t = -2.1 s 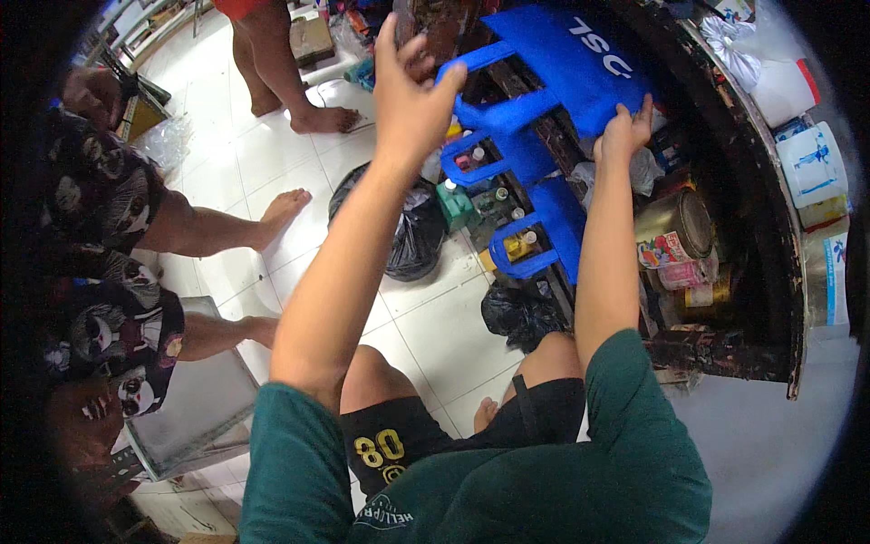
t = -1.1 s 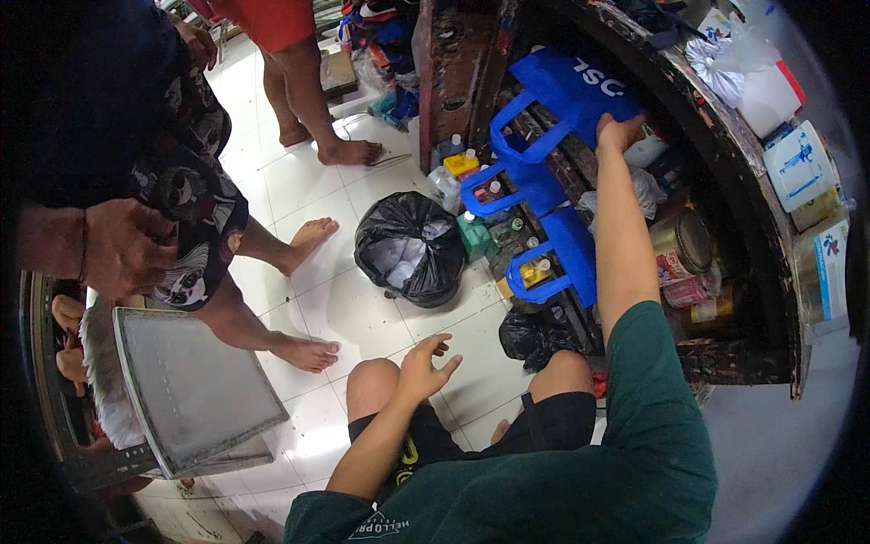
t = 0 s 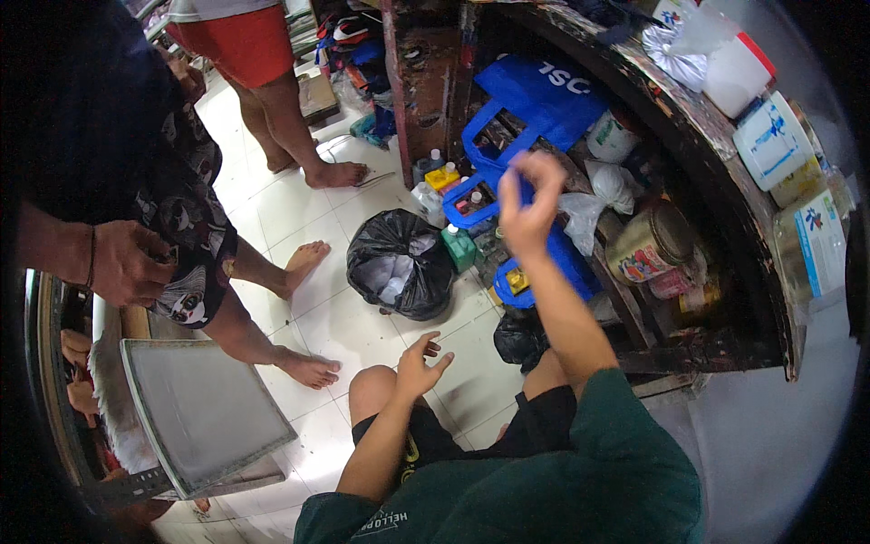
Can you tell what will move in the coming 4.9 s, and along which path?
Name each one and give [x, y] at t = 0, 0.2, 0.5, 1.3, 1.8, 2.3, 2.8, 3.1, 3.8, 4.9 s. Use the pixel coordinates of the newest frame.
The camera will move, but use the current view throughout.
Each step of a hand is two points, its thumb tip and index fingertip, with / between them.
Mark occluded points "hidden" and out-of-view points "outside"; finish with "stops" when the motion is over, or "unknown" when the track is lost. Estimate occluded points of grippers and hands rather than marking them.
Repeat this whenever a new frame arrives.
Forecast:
blue DSL tote bag: hidden hidden hidden hidden hidden hidden [193, 110] [174, 165] [401, 331] [625, 161]
left hand: [452, 356]/[439, 336] [445, 354]/[432, 330] [440, 352]/[426, 328] [434, 344]/[419, 318] [419, 317]/[404, 297] outside/[212, 17] unknown
right hand: [512, 178]/[531, 165] [473, 326]/[467, 313] [529, 354]/[526, 342] [537, 346]/[539, 337] [533, 343]/[535, 333] [532, 343]/[535, 333] [527, 347]/[529, 336] [496, 367]/[494, 352] [433, 292]/[422, 222] [688, 191]/[688, 181]

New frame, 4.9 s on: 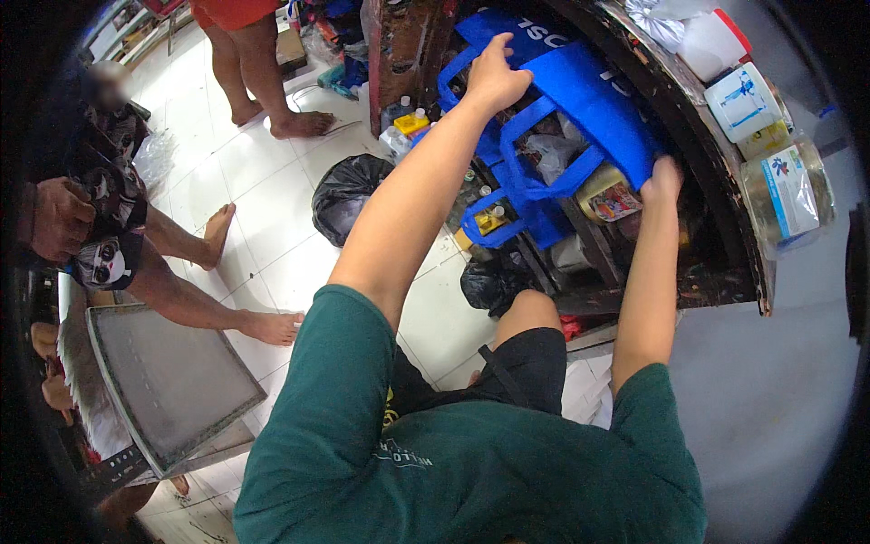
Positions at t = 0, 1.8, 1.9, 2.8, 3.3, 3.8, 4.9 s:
blue DSL tote bag: [598, 106] [583, 61] [583, 61] [583, 61] [583, 61] hidden hidden
blue DSL tote bag: hidden hidden hidden hidden [155, 79] [554, 225] [735, 269]
left hand: [525, 77]/[508, 42] [398, 391]/[388, 345] [399, 401]/[387, 350] unknown
right hand: [657, 142]/[657, 135] [598, 443]/[594, 409] [608, 448]/[604, 414] [645, 401]/[640, 368] [644, 425]/[636, 394] [843, 194]/[800, 158] [803, 240]/[802, 230]

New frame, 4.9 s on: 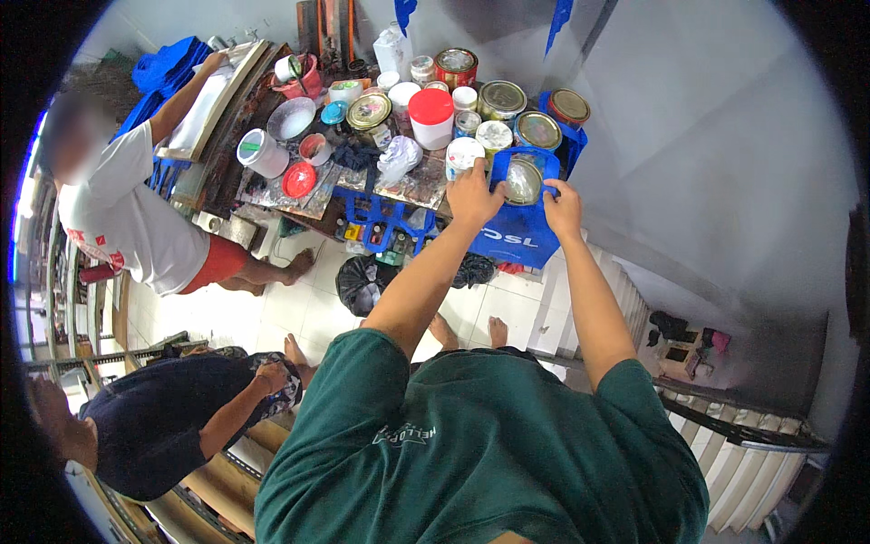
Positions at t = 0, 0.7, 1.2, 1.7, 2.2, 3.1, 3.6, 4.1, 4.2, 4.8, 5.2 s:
white tub with blue label: [464, 156] [464, 156] [464, 156] [464, 156] [464, 156] [456, 163] [452, 163] [404, 166] stops
left hand: [501, 186]/[482, 166] [494, 175]/[495, 167] [479, 188]/[476, 171] [411, 179]/[413, 160] [420, 184]/[418, 158] [413, 193]/[409, 166] [401, 189]/[402, 166] [394, 198]/[379, 169] [399, 223]/[376, 198] [285, 393]/[290, 388] [288, 376]/[284, 378]
right hand: [548, 194]/[548, 185] [547, 201]/[545, 188] [548, 204]/[546, 191] [497, 166]/[500, 147] [433, 135]/[446, 92] [461, 183]/[460, 139] [467, 176]/[449, 143] [421, 184]/[400, 149] [422, 186]/[402, 150] [417, 195]/[412, 141] [478, 205]/[482, 159]

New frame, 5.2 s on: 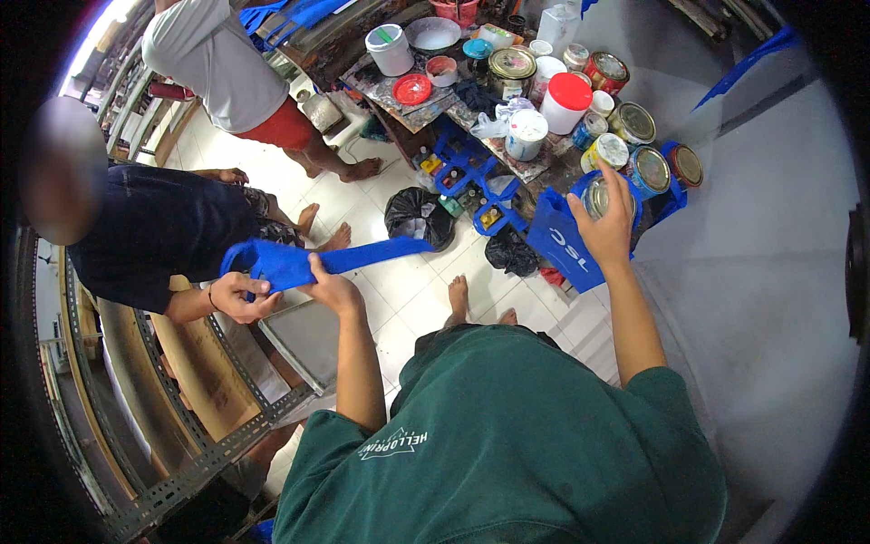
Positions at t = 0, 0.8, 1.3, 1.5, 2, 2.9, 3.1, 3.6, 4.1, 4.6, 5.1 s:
blue DSL tote bag: [326, 261] [458, 209] [485, 197] [487, 190] [479, 194] [488, 182] stops
blue DSL tote bag: hidden hidden hidden hidden hidden hidden hidden [312, 10] [312, 10] [312, 10] [275, 217]
left hand: [308, 256]/[301, 257] [428, 159]/[435, 145] [462, 154]/[458, 135] [463, 154]/[458, 127] [455, 162]/[449, 130] [423, 201]/[418, 175] [406, 245]/[399, 218] [382, 291]/[359, 271] [365, 236]/[340, 225] [313, 109]/[308, 132] [232, 230]/[257, 205]
right hand: [575, 198]/[601, 161] [536, 144]/[553, 124] [552, 156]/[559, 147] [548, 159]/[555, 150] [533, 174]/[541, 169] [548, 259]/[549, 236] [527, 334]/[536, 319] [550, 352]/[553, 338] [547, 317]/[544, 305] unknown

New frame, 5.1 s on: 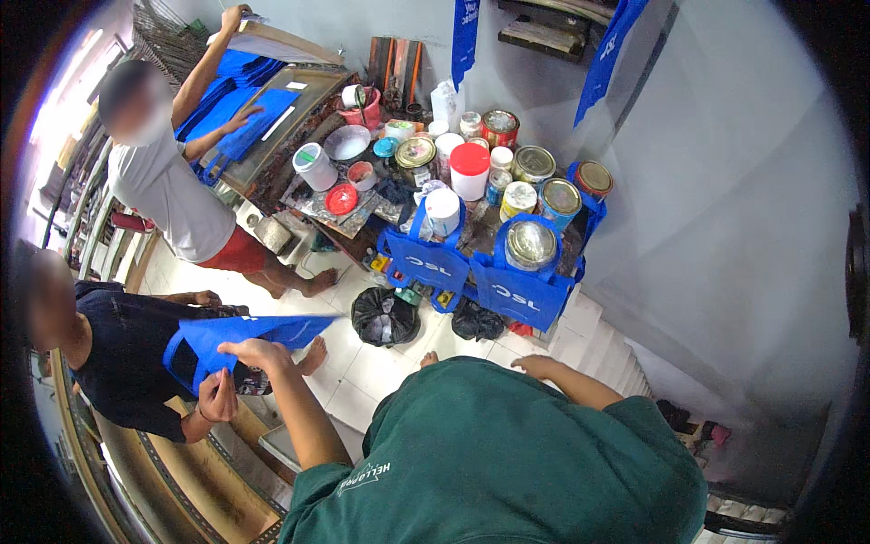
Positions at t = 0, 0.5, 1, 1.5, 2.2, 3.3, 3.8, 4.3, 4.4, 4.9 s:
blue DSL tote bag: [252, 336] [279, 275] [364, 305] [458, 236] [485, 138] [483, 131] stops
blue DSL tote bag: hidden hidden hidden hidden hidden hidden hidden [239, 130] [239, 130] [270, 208]
left hand: [217, 349]/[234, 327] [280, 311]/[297, 255] [338, 333]/[387, 279] [401, 270]/[402, 235] [432, 150]/[431, 133] [411, 181]/[394, 158] [379, 287]/[351, 267] [367, 312]/[334, 297] [361, 305]/[331, 297] [233, 251]/[244, 246]
right hand: [519, 382]/[511, 367] [422, 335]/[401, 299] [408, 272]/[385, 201] [516, 243]/[517, 205] [519, 154]/[530, 139] [521, 162]/[525, 149] [480, 296]/[473, 282] [477, 314]/[467, 301] [480, 316]/[470, 303] [498, 317]/[491, 303]

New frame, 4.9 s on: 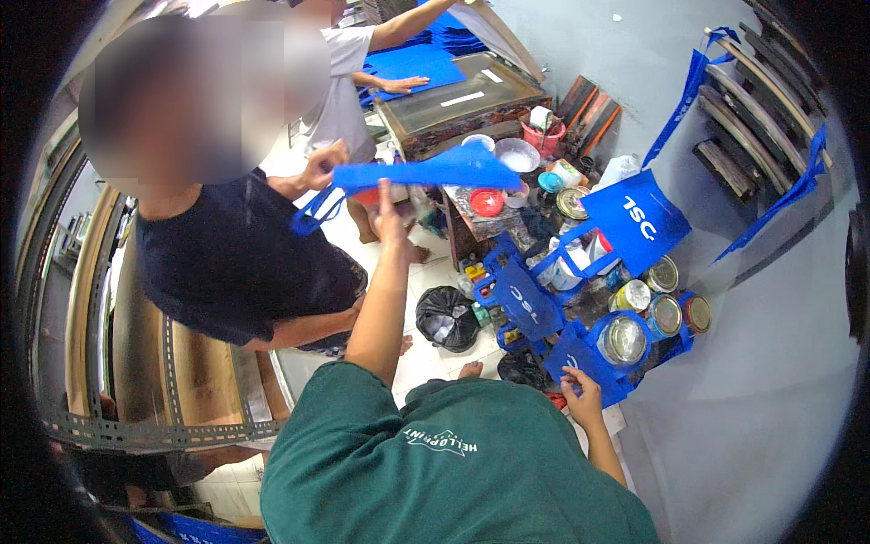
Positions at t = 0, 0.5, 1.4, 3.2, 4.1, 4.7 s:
blue DSL tote bag: [435, 171] [491, 241] [649, 323] [684, 281] stops
left hand: [383, 185]/[390, 187] [426, 223]/[449, 224] [596, 316]/[622, 288] [535, 339]/[542, 317] [439, 390]/[424, 390] [440, 380]/[425, 384]
right hand: [564, 385]/[566, 370] [517, 341]/[517, 313] [658, 386]/[681, 365] unknown

